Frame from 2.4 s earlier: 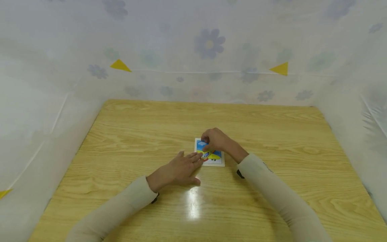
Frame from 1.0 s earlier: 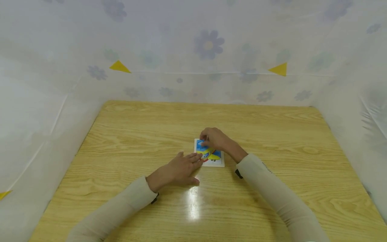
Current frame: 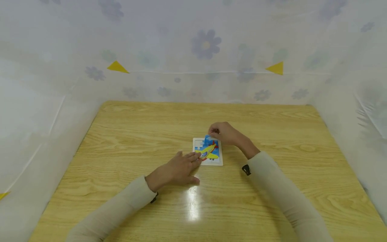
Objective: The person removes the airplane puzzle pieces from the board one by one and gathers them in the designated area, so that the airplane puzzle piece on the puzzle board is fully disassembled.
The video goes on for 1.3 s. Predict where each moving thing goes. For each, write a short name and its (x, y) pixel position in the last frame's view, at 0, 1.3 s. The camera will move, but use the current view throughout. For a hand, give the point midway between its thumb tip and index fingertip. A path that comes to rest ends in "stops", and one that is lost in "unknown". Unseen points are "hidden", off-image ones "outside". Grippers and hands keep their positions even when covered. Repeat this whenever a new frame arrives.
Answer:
blue puzzle piece with white cloud: (208, 139) (236, 134)
right hand: (211, 135) (240, 129)

